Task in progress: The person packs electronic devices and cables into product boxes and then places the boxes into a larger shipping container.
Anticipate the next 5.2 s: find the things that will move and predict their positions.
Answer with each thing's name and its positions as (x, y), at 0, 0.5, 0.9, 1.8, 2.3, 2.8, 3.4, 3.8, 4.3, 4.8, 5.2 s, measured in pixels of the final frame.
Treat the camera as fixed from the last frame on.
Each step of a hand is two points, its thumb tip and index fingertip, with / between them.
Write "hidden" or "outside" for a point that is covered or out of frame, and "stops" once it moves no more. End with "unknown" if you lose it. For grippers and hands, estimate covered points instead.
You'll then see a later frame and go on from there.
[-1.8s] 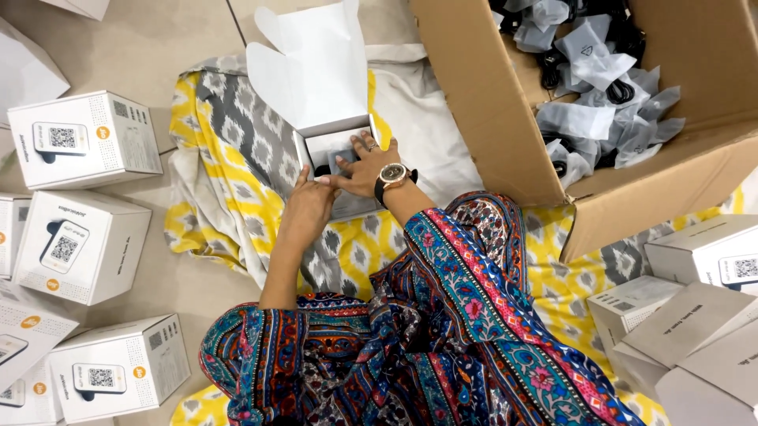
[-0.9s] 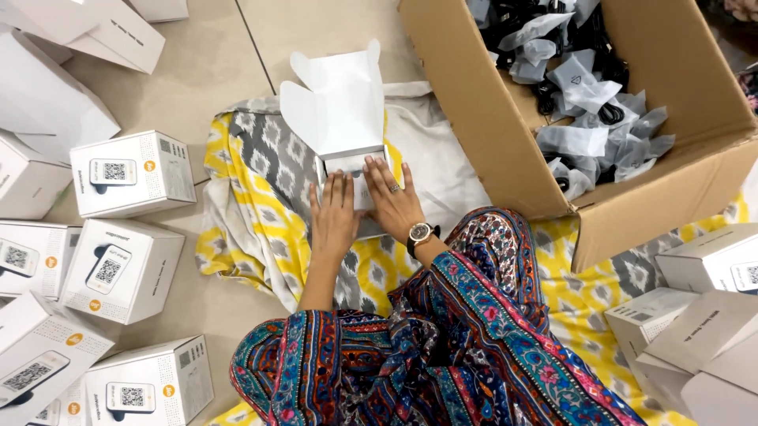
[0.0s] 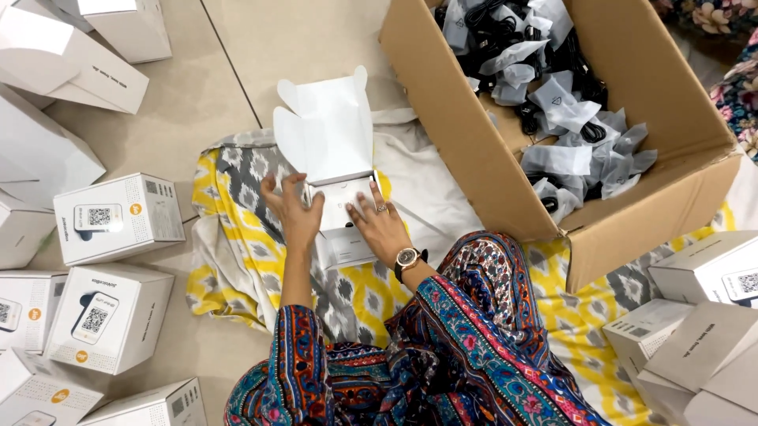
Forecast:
white product box with QR picture: (346, 215) (347, 211) (350, 213) (365, 208) (345, 225) (355, 229) (351, 218) (368, 220) outside outside outside
left hand: (320, 195)/(301, 176) (326, 216)/(302, 186) (337, 254)/(330, 234) (324, 261)/(321, 248) (331, 264)/(294, 250) (353, 274)/(329, 266) (344, 280)/(316, 259) (358, 290)/(332, 262) outside outside/(685, 410) (377, 386)/(373, 369)
right hand: (366, 223)/(349, 200) (364, 226)/(347, 203) (385, 247)/(392, 235) (411, 223)/(409, 202) (352, 236)/(377, 195) (372, 253)/(386, 243) (376, 247)/(388, 232) (393, 269)/(416, 249) outside outside (499, 401)/(519, 360)

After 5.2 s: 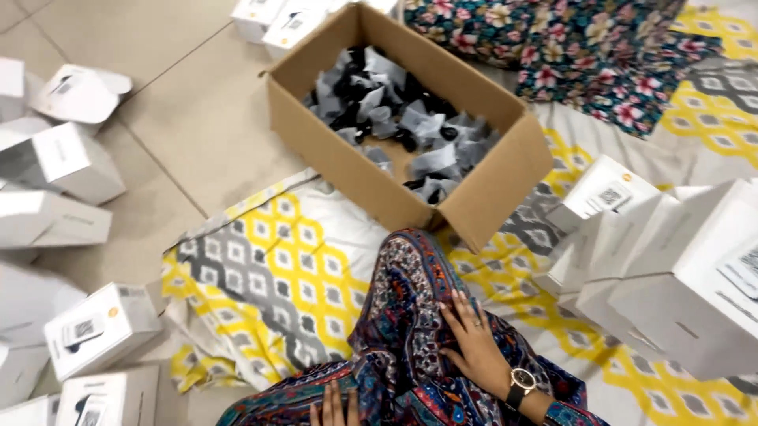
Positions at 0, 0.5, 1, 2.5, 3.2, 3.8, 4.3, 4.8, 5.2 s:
white product box with QR picture: outside outside outside (126, 359) (297, 269) (293, 264) (297, 265) (293, 275) (278, 269)
left hand: (356, 399)/(348, 385) (245, 395)/(204, 390) outside outside (310, 325)/(298, 322) (293, 315)/(300, 315) (294, 322)/(307, 321) (294, 320)/(311, 314) (268, 304)/(295, 297)
right hand: (442, 353)/(440, 310) (408, 271)/(395, 248) (335, 376)/(328, 374) (51, 345)/(65, 311) (312, 265)/(322, 279) (307, 274)/(312, 282) (305, 267)/(307, 276) (309, 262)/(305, 275) (313, 312)/(310, 303)

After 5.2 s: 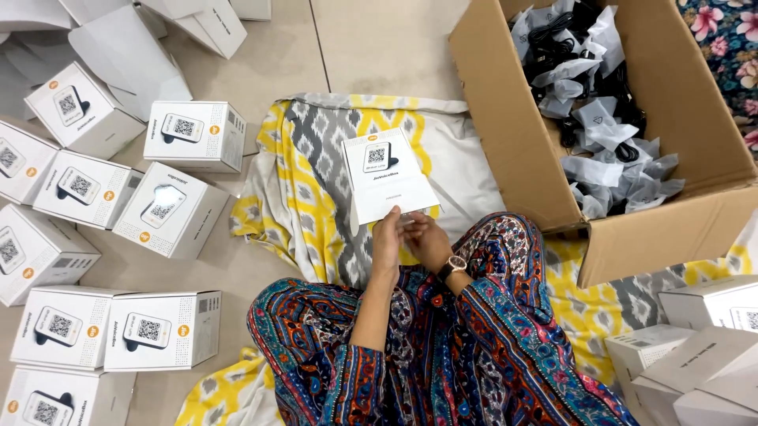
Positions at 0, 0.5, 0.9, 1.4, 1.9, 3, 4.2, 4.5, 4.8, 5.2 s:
white product box with QR picture: (387, 178) (387, 202) (386, 187) stops
white cardboard insert: hidden hidden (383, 184) (388, 182) (388, 180) (309, 218) stops
coiled black cable: hidden hidden hidden hidden hidden hidden (585, 119) (580, 114) (576, 121) (570, 122)
left hand: (394, 208)/(419, 217) (401, 250)/(419, 251) (370, 136)/(344, 112) (385, 194)/(367, 157) (387, 208)/(371, 161) (347, 212)/(341, 204) (597, 194)/(575, 191) (566, 193)/(558, 189) (544, 177)/(533, 164) (560, 149)/(549, 138)
right hand: (409, 237)/(410, 228) (401, 244)/(402, 234) (395, 235)/(395, 206) (395, 231)/(397, 207) (392, 232)/(401, 223) (387, 239)/(399, 212) (588, 142)/(585, 135) (573, 147)/(568, 125) (564, 148)/(561, 139) (556, 141)/(559, 134)

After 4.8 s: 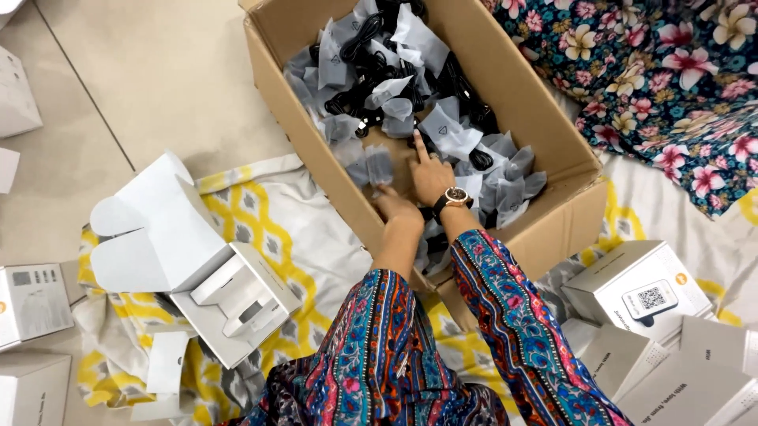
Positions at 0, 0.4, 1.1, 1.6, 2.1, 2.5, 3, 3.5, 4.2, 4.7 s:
coiled black cable: (419, 141) (417, 140) (420, 125) (388, 139) (335, 161) (191, 323) (207, 338) stops
power adapter in translucent bag: hidden hidden (399, 126) (397, 119) (187, 299) (116, 393) (139, 375) (209, 326) (223, 338) (220, 334)
left hand: (410, 209)/(398, 196) (409, 181)/(397, 172) (410, 151)/(390, 124) (420, 145)/(397, 112) (236, 304)/(194, 289) (146, 395)/(98, 400) (157, 390)/(116, 385) (180, 358)/(164, 343) (236, 361)/(181, 344) (227, 356)/(186, 336)
right hand: (418, 173)/(413, 162) (411, 164)/(413, 154) (404, 141)/(414, 118) (398, 136)/(399, 109) (356, 195)/(341, 156) (243, 346)/(209, 323) (224, 358)/(203, 329) (222, 343)/(235, 327) (244, 343)/(230, 315) (237, 342)/(252, 332)

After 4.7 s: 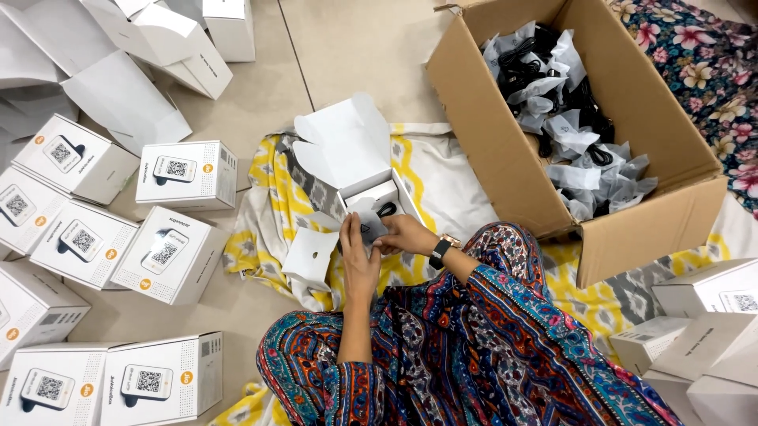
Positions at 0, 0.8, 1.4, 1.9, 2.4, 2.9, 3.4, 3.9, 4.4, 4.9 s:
coiled black cable: (386, 211) (386, 211) (384, 216) (391, 200) (390, 196) (390, 192) stops
power adapter in translucent bag: (371, 226) (374, 237) (374, 234) (388, 215) (387, 202) (387, 199) (387, 198) (387, 193) stops
left hand: (376, 243)/(353, 213) (380, 251)/(349, 212) (383, 249)/(354, 224) (387, 234)/(372, 202) (374, 217)/(374, 192) (373, 214)/(371, 193) (378, 215)/(370, 191) (377, 208)/(371, 193) stops
right hand: (377, 241)/(389, 237) (393, 241)/(394, 240) (394, 244)/(392, 198) (403, 235)/(397, 194) (399, 233)/(391, 191) (399, 228)/(395, 196) (397, 222)/(400, 214) (395, 224)/(399, 213) (397, 221)/(395, 200) (396, 220)/(393, 194)

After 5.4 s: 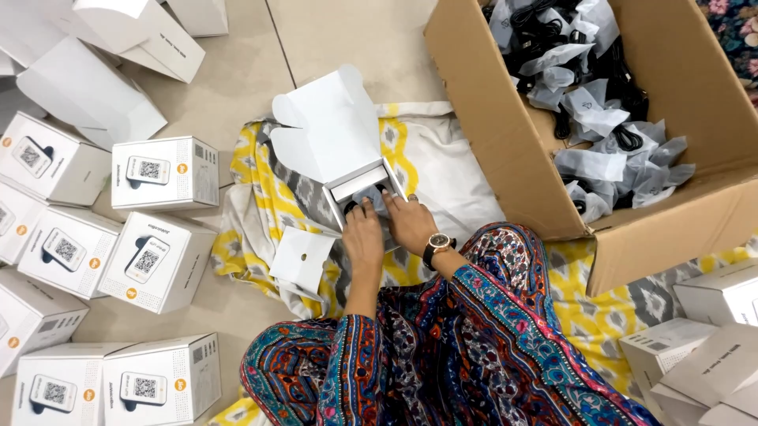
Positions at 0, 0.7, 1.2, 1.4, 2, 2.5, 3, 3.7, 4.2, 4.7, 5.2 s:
white cardboard insert: (301, 260) (299, 257) (319, 227) (355, 226) (367, 200) (373, 205) (370, 211) (374, 214) (368, 211) (367, 202) (363, 191)
power adapter in translucent bag: (370, 199) (369, 215) (369, 215) hidden hidden hidden hidden hidden hidden hidden hidden
left hand: (369, 219)/(362, 199) (322, 265)/(320, 262) (294, 254)/(287, 242) (331, 251)/(324, 235) (323, 218)/(311, 192) (386, 243)/(323, 196) (349, 215)/(328, 205) (351, 214)/(332, 206) (349, 212)/(329, 204) (379, 235)/(344, 203) (350, 216)/(339, 191)
right hand: (392, 221)/(385, 191) (390, 221)/(388, 194) (358, 242)/(364, 192) (356, 256)/(359, 181) (407, 184)/(399, 175) (409, 182)/(400, 177) (394, 192)/(390, 174) (402, 204)/(404, 181) (395, 199)/(395, 171) (386, 208)/(398, 166) (385, 219)/(391, 176)

